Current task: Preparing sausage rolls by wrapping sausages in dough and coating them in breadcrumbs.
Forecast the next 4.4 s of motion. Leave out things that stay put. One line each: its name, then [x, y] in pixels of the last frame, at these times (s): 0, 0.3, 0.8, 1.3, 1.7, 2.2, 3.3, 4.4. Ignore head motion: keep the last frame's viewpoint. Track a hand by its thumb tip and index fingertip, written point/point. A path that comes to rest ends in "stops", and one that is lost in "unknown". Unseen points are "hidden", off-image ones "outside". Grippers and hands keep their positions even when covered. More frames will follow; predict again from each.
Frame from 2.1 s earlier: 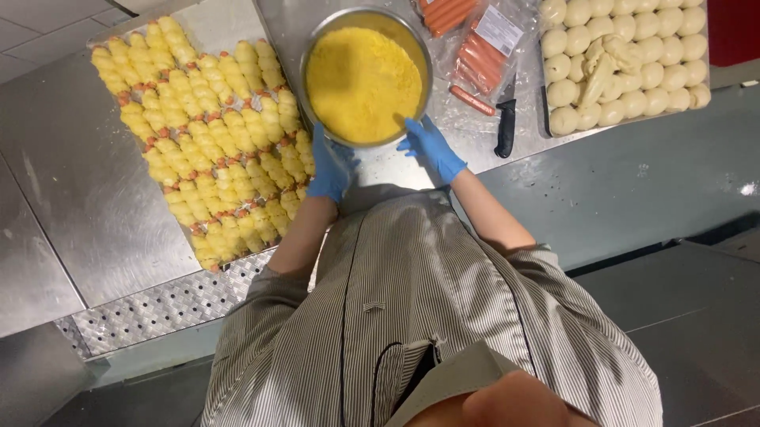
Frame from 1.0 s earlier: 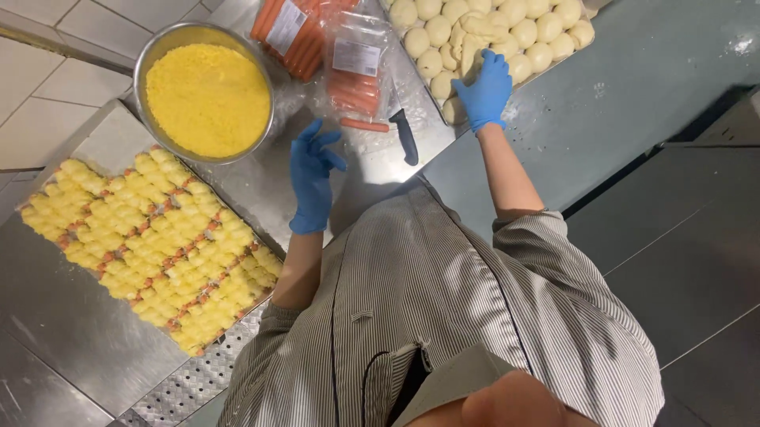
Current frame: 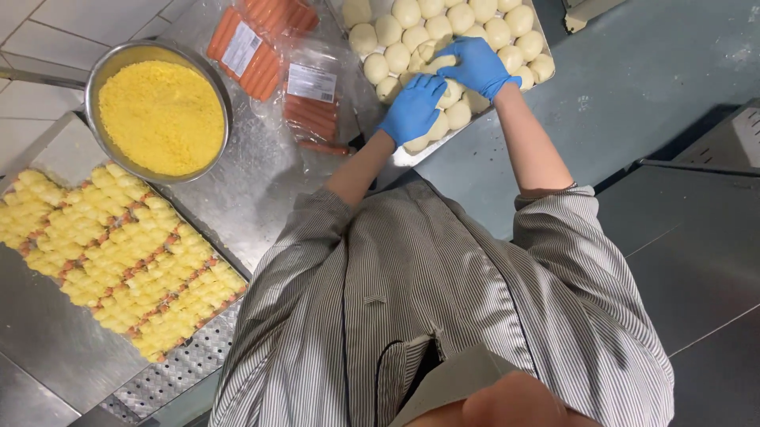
strip of pale dough: [441, 64] [445, 38] [471, 27] [464, 33] [381, 115] [319, 179] [373, 175] [324, 191]
pink sausage: [324, 147] [324, 147] [324, 147] [324, 147] [324, 147] hidden [329, 150] [303, 194]
left hand: [442, 113]/[447, 85] [439, 116]/[437, 94] [454, 70]/[444, 27] [449, 78]/[422, 21] [340, 135]/[331, 103] [308, 207]/[306, 184] [322, 155]/[324, 146] [296, 214]/[279, 199]
right hand: [441, 74]/[439, 56] [445, 44]/[444, 26] [475, 28]/[484, 11] [470, 62]/[482, 44] [397, 153]/[396, 123] [347, 232]/[335, 176] [358, 186]/[357, 161] [307, 221]/[314, 216]

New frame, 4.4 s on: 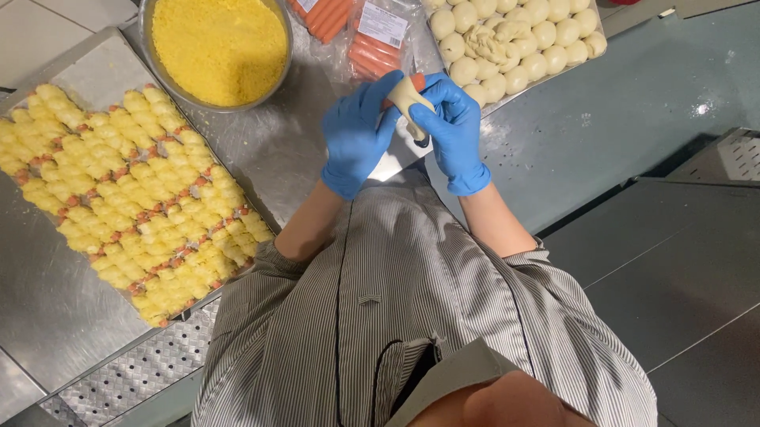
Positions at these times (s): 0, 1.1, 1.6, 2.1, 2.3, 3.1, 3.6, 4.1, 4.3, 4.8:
strip of pale dough: [411, 104] [390, 138] [367, 121] [398, 187] [387, 127] [394, 195] [378, 84] [387, 150] [391, 121] [377, 166]
pink sausage: [403, 91] [388, 131] [367, 94] [387, 195] [378, 141] [388, 202] [374, 82] [379, 156] [383, 139] [392, 172]
left hand: [396, 108]/[393, 77] [375, 151]/[393, 129] [359, 122]/[358, 129] [369, 196]/[379, 189] [377, 147]/[360, 149] [372, 187]/[376, 182] [362, 119]/[366, 106] [377, 161]/[368, 157] [375, 123]/[382, 135] [396, 171]/[405, 170]
right hand: [416, 110]/[423, 106] [401, 137]/[402, 163] [391, 186]/[366, 155] [397, 159]/[376, 161] [395, 121]/[375, 106] [382, 156]/[356, 150] [395, 117]/[389, 138] [378, 156]/[370, 151] [389, 120]/[379, 102] [381, 153]/[379, 140]

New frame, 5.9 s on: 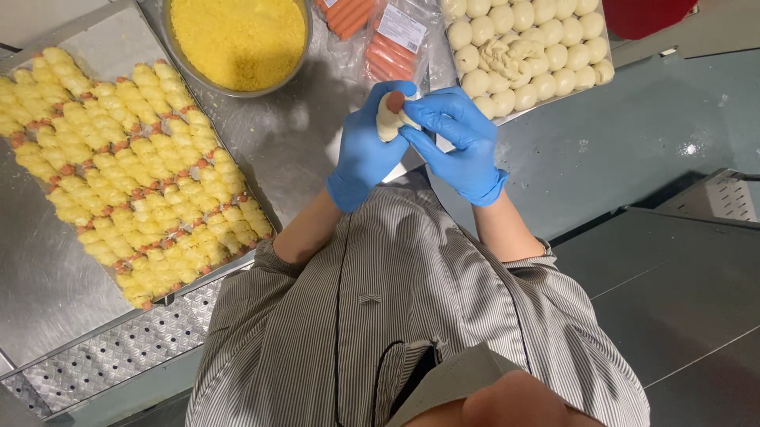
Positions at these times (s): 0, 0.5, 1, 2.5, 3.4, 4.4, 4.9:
strip of pale dough: [389, 119] [399, 121] [398, 120] hidden [245, 8] outside outside
pink sausage: [393, 108] [406, 109] [408, 104] hidden [249, 10] outside outside
strip of pale dough: hidden hidden hidden hidden hidden [516, 47] [553, 26]
left hand: [416, 122]/[409, 91] [421, 121]/[407, 102] [423, 123]/[408, 104] [405, 129]/[397, 106] [250, 47]/[256, 27] [366, 103]/[372, 121] [423, 87]/[417, 49]
right hand: [409, 127]/[413, 107] [409, 129]/[415, 121] [409, 125]/[416, 112] [423, 97]/[400, 127] [383, 117]/[361, 130] [519, 57]/[513, 38] [572, 32]/[579, 16]

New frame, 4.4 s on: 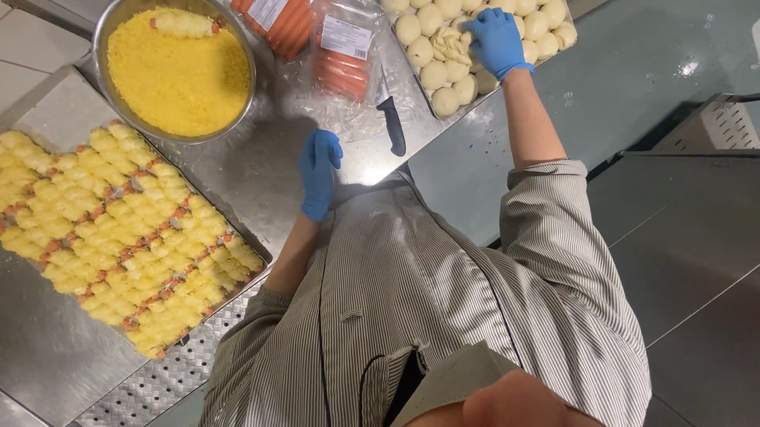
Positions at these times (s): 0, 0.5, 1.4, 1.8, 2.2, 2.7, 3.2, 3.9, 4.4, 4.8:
strip of pale dough: [470, 32] [494, 21] [404, 124] [397, 129] [394, 132] [392, 133] [383, 134] [358, 159] [338, 157] [371, 151]
left hand: [322, 134]/[332, 149] [373, 110]/[358, 76] [393, 137]/[394, 108] [385, 128]/[390, 116] [397, 142]/[396, 124] [377, 133]/[383, 119] [361, 144]/[363, 112] [351, 147]/[356, 99] [246, 106]/[256, 104] [365, 136]/[370, 121]
right hand: [475, 42]/[465, 23] [514, 24]/[518, 6] [424, 133]/[416, 109] [413, 128]/[410, 113] [404, 130]/[405, 110] [407, 144]/[404, 121] [413, 140]/[409, 118] [361, 162]/[345, 157] [348, 177]/[347, 161] [355, 172]/[357, 150]

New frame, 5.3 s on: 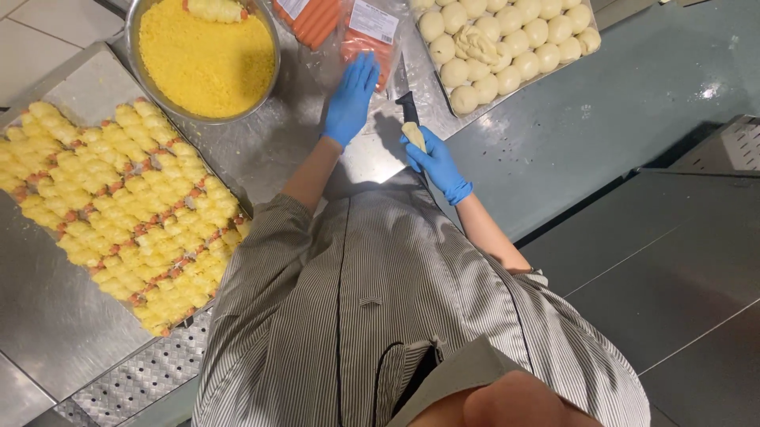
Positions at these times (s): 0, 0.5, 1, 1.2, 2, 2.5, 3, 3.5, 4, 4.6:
strip of pale dough: [414, 138] [432, 133] [431, 128] [433, 126] [434, 129] [417, 127] [409, 134] [395, 144] [405, 194] [371, 151]
pink sausage: hidden [368, 96] [363, 112] [347, 120] [359, 97] [408, 117] [407, 123] [397, 140] [399, 206] [361, 145]
left hand: [363, 93]/[373, 66] [368, 99]/[375, 81] [361, 122]/[373, 106] [365, 128]/[362, 115] [361, 107]/[360, 90] [400, 133]/[404, 97] [397, 137]/[398, 113] [384, 157]/[386, 151] [382, 198]/[394, 195] [356, 172]/[359, 173]
right hand: [406, 146]/[403, 142] [432, 131]/[420, 134] [426, 130]/[424, 113] [427, 129]/[426, 108] [427, 130]/[433, 113] [415, 128]/[422, 125] [415, 133]/[421, 134] [403, 162]/[395, 140] [401, 161]/[399, 170] [397, 216]/[379, 211]

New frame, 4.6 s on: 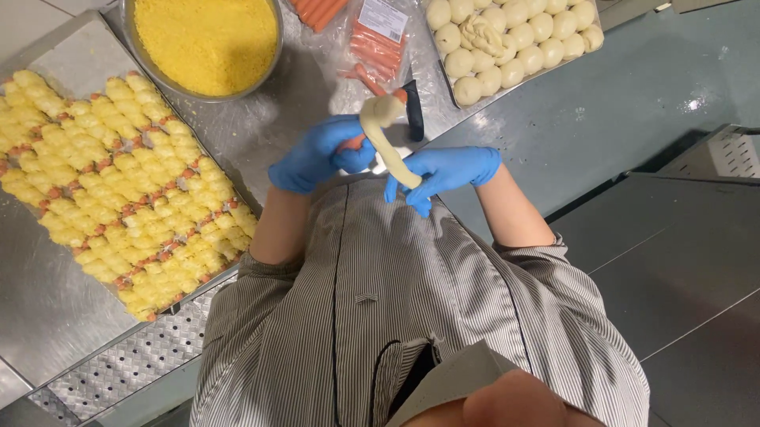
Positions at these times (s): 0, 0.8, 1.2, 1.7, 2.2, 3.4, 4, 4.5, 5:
strip of pale dough: [382, 128] [391, 110] [455, 86] [681, 99] outside outside outside outside outside
pink sausage: [373, 121] [390, 102] [446, 78] [701, 90] outside outside outside outside outside
left hand: [367, 149]/[369, 150] [377, 127]/[379, 127] [443, 106]/[430, 113] [655, 112]/[663, 114] outside outside outside outside outside
right hand: [406, 197]/[388, 192] [396, 166]/[370, 146] [462, 120]/[466, 79] [653, 142]/[615, 141] outside outside outside outside outside

